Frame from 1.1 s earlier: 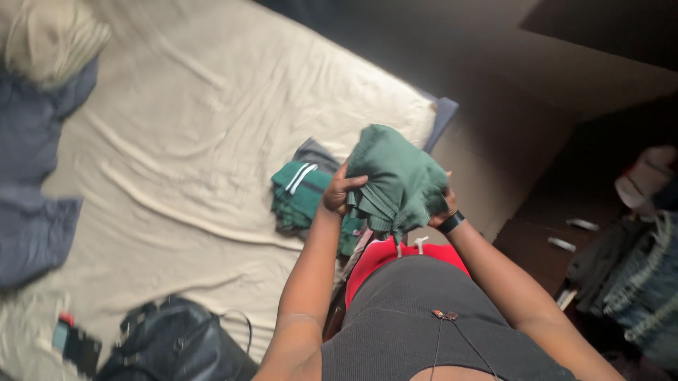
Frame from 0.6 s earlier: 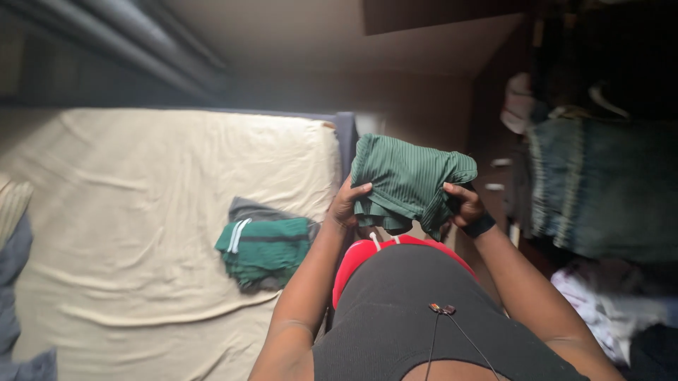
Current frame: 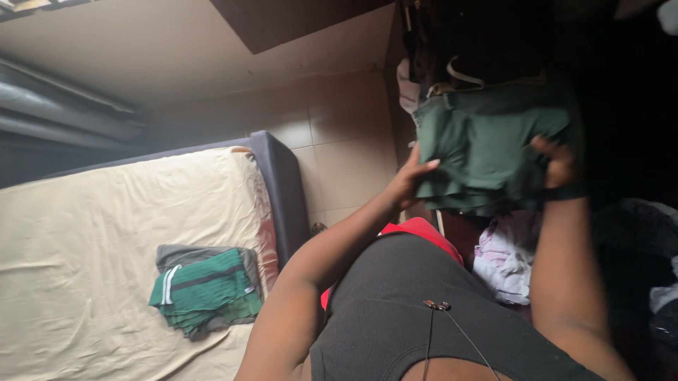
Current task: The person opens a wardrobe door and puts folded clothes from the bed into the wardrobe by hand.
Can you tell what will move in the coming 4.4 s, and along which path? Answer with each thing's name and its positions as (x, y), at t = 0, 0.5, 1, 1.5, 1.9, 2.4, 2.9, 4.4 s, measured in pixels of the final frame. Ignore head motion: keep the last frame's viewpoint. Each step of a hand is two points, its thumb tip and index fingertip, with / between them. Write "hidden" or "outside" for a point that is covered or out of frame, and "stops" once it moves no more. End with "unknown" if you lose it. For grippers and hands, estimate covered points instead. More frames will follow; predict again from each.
folded sage green ribbed garment: (487, 157) (502, 169) stops
folded teal garment with white stripes: (203, 291) (203, 291) (203, 291) (203, 291) (203, 291) (203, 291) (239, 274) (270, 244)
left hand: (433, 166)/(429, 136) (466, 165)/(471, 122) (469, 176)/(473, 136) (321, 208)/(306, 187) (223, 265)/(203, 260) (200, 316)/(178, 319) (162, 300)/(166, 301) (201, 288)/(211, 268)
right hand: (538, 140)/(538, 143) (495, 139)/(530, 110) (485, 150)/(518, 127) (372, 198)/(371, 168) (275, 246)/(260, 220) (234, 294)/(230, 274) (251, 287)/(250, 260) (285, 234)/(270, 235)

